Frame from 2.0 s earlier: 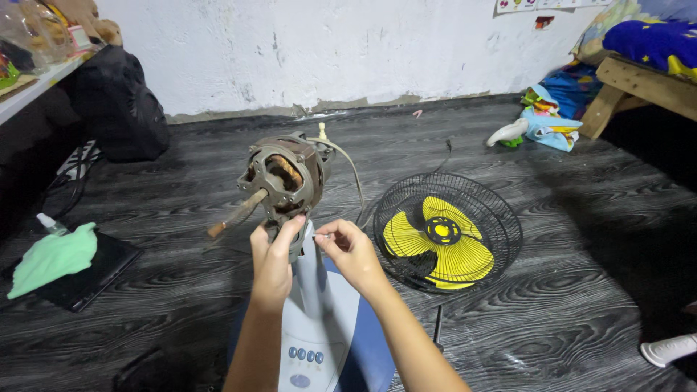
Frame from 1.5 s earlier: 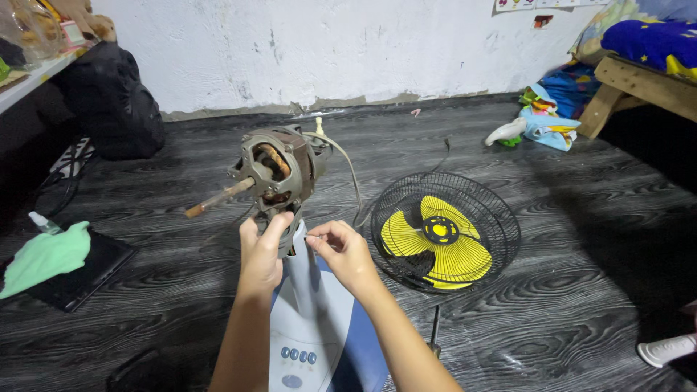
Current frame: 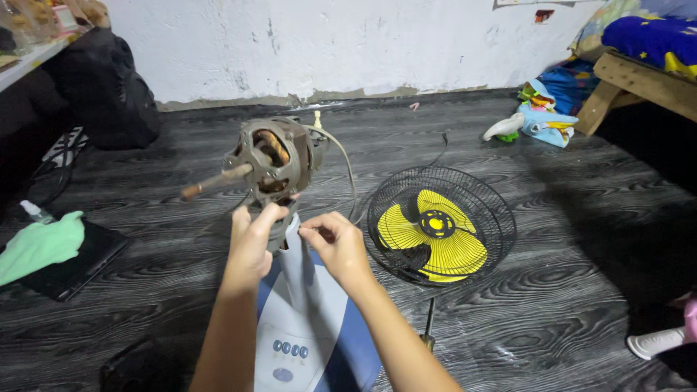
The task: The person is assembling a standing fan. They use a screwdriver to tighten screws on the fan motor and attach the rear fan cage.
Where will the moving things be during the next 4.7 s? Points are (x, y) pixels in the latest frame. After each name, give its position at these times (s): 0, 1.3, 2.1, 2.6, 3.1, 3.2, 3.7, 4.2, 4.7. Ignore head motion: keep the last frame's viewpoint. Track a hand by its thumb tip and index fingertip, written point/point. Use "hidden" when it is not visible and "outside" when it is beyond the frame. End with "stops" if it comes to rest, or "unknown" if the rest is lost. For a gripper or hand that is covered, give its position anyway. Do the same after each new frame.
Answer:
left hand: (282, 210)/(289, 195) (277, 209)/(285, 192) (276, 212)/(289, 195) (283, 208)/(282, 192) (285, 208)/(285, 189) (285, 210)/(281, 188) stops
right hand: (303, 233)/(305, 227) (300, 237)/(299, 233) (296, 225)/(297, 238) (299, 228)/(313, 229) (308, 237)/(311, 235) (309, 233)/(310, 236) (309, 225)/(304, 239) (300, 232)/(313, 231) (308, 217)/(305, 237)

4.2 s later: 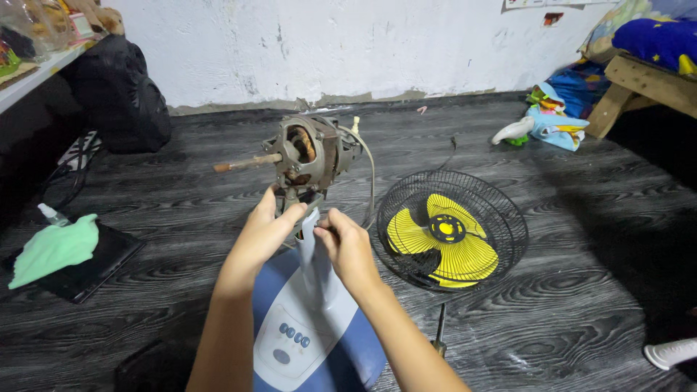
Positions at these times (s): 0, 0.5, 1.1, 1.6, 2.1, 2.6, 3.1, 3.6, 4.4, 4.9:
right hand: (316, 227)/(329, 226) (323, 214)/(319, 233) (318, 214)/(326, 227) (318, 216)/(321, 235) (326, 209)/(323, 242) (321, 216)/(318, 243) (312, 221)/(323, 231) (311, 228)/(321, 229) (319, 212)/(315, 245) (315, 216)/(317, 235)

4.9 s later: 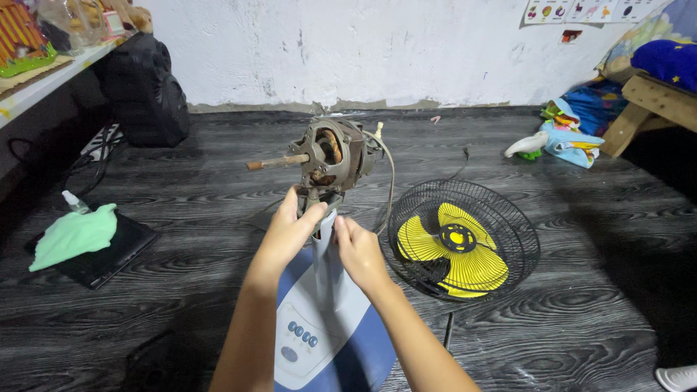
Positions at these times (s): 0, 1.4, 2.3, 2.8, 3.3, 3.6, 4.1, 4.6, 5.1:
screwdriver with black and yellow handle: (449, 334) (412, 247) (402, 260) (400, 261) (397, 262) (399, 257) (402, 255) (400, 255) (401, 249)
right hand: (337, 217)/(337, 237) (433, 278)/(433, 255) (419, 285)/(420, 255) (417, 275)/(412, 259) (413, 289)/(416, 267) (420, 266)/(419, 260) (416, 279)/(424, 253) (419, 261)/(430, 257) (423, 272)/(433, 248)

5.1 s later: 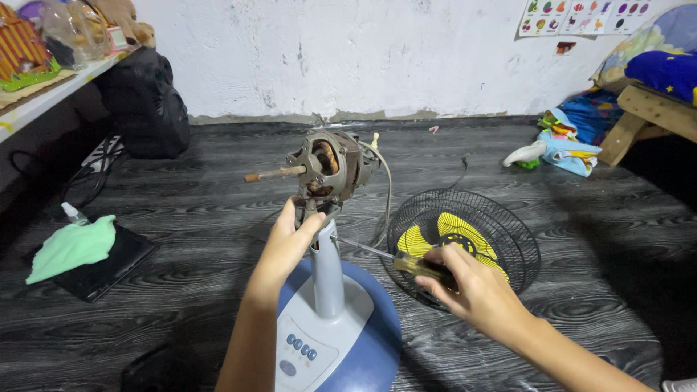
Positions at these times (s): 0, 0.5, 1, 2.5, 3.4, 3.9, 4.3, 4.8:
right hand: (423, 282)/(433, 258) (417, 297)/(431, 265) (420, 263)/(426, 265) (419, 266)/(426, 269) (409, 273)/(413, 275) (408, 280)/(414, 258) (412, 269)/(410, 280) (404, 274)/(407, 259)

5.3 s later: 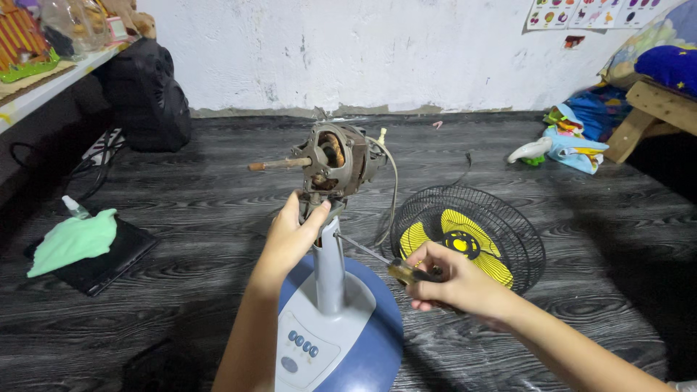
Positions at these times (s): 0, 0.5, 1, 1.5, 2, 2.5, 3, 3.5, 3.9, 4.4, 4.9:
left hand: (326, 203)/(320, 193) (325, 205)/(320, 196) (324, 206)/(318, 196) (326, 207)/(315, 189) (326, 208)/(314, 192) (326, 209)/(315, 189) (324, 210)/(296, 198) (325, 213)/(313, 209) (323, 212)/(296, 203) (323, 213)/(310, 206) (324, 212)/(307, 204)
right hand: (411, 289)/(406, 271) (408, 270)/(398, 247) (415, 295)/(407, 266) (409, 276)/(406, 256) (417, 296)/(405, 262) (417, 265)/(408, 245) (416, 291)/(417, 265) (416, 259)/(408, 266) (410, 288)/(413, 262) (417, 258)/(416, 267) (406, 278)/(409, 244)

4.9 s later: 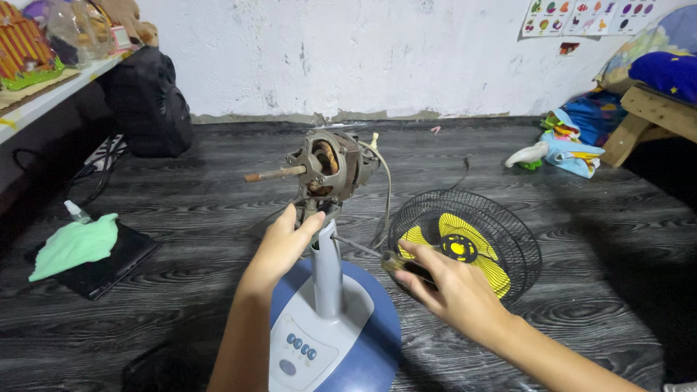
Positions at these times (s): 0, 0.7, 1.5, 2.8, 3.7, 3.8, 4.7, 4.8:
screwdriver with black and yellow handle: (392, 262) (392, 257) (393, 262) (395, 276) (348, 322) (340, 328) (318, 343) (321, 336)
small silver bolt: hidden hidden hidden hidden hidden (220, 386) (225, 368) (225, 369)
left hand: (320, 214)/(304, 206) (320, 214)/(313, 210) (320, 213)/(301, 205) (321, 213)/(305, 208) (245, 299)/(240, 290) (235, 318)/(231, 314) (224, 384)/(223, 380) (225, 384)/(221, 381)
right hand: (401, 278)/(403, 244) (404, 280)/(406, 255) (404, 282)/(410, 262) (404, 271)/(403, 284) (352, 324)/(362, 327) (344, 331)/(352, 333) (321, 350)/(328, 344) (327, 344)/(332, 336)

